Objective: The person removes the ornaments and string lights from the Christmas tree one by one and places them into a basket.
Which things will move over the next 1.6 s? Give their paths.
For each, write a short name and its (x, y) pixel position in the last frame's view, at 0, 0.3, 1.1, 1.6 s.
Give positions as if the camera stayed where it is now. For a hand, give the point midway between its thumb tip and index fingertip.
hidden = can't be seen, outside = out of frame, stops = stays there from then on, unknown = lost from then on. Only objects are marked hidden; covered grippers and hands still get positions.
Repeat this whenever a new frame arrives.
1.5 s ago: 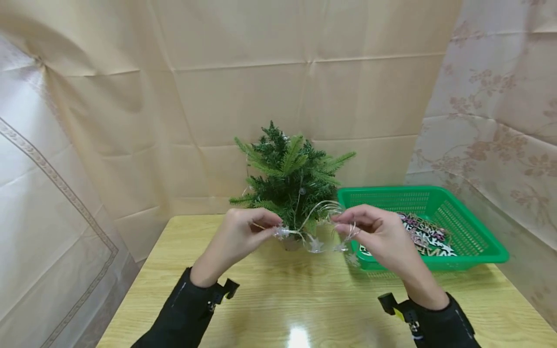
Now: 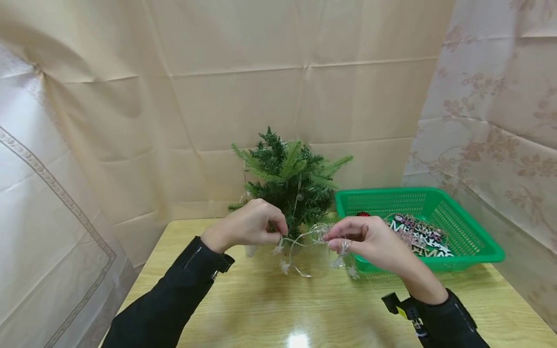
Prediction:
clear string lights with battery box: (313, 246) (315, 247) (302, 252) (310, 250)
left hand: (283, 232) (288, 226) (282, 228) (297, 212)
right hand: (330, 241) (326, 237) (303, 239) (313, 241)

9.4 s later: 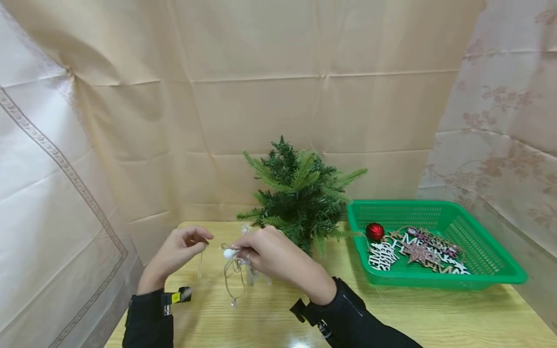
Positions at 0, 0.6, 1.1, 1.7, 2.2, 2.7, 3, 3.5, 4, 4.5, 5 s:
clear string lights with battery box: (235, 261) (283, 290) (264, 295) (277, 298) (300, 296) (304, 292) (316, 297) (354, 283) (353, 295) (361, 303) (403, 249)
left hand: (211, 241) (258, 270) (250, 275) (261, 287) (293, 290) (299, 285) (306, 291) (295, 280) (288, 258) (280, 248) (278, 253)
right hand: (235, 255) (286, 275) (266, 287) (283, 290) (302, 292) (306, 283) (316, 286) (357, 268) (350, 282) (359, 292) (401, 234)

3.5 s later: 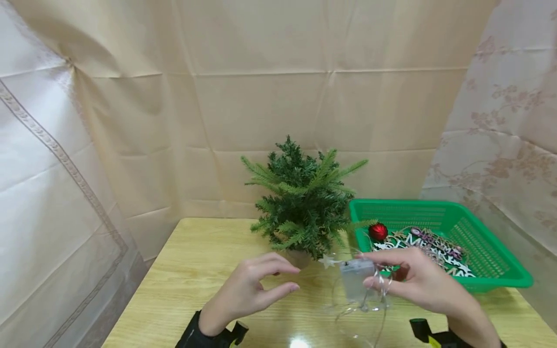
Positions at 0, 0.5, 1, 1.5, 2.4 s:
clear string lights with battery box: (359, 285) (357, 297) (366, 306) (411, 252) (423, 233)
left hand: (298, 281) (292, 258) (283, 248) (281, 253) (257, 242)
right hand: (362, 270) (355, 284) (364, 294) (409, 236) (427, 217)

